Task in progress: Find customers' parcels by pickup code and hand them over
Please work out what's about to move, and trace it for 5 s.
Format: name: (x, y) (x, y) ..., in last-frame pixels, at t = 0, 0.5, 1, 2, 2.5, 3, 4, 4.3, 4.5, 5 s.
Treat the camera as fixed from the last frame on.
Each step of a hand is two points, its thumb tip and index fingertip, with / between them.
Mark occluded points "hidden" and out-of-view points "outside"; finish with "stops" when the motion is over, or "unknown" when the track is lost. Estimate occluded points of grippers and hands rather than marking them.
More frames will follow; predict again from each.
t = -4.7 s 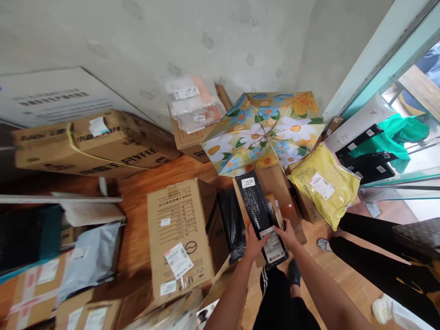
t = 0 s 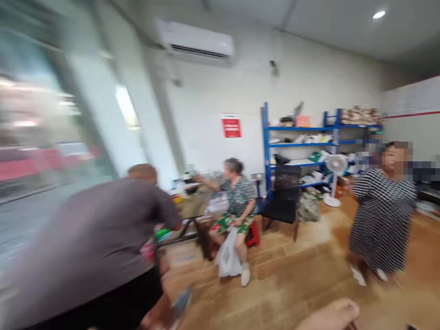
smartphone: hidden (330, 261) (347, 265) (353, 259) (376, 249) (395, 241) (396, 227) (391, 226) stops
left hand: (356, 308)/(362, 317) (314, 251)/(334, 272) (334, 259)/(342, 259) unknown

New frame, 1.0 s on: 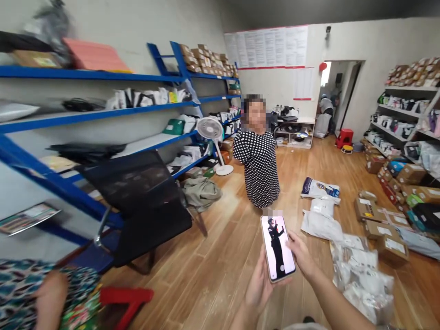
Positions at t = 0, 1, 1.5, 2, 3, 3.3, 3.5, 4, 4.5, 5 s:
smartphone: (278, 246) (278, 232) (286, 205) (292, 187) (288, 176) (286, 177) stops
right hand: (284, 240)/(278, 233) (275, 233)/(276, 220) unknown

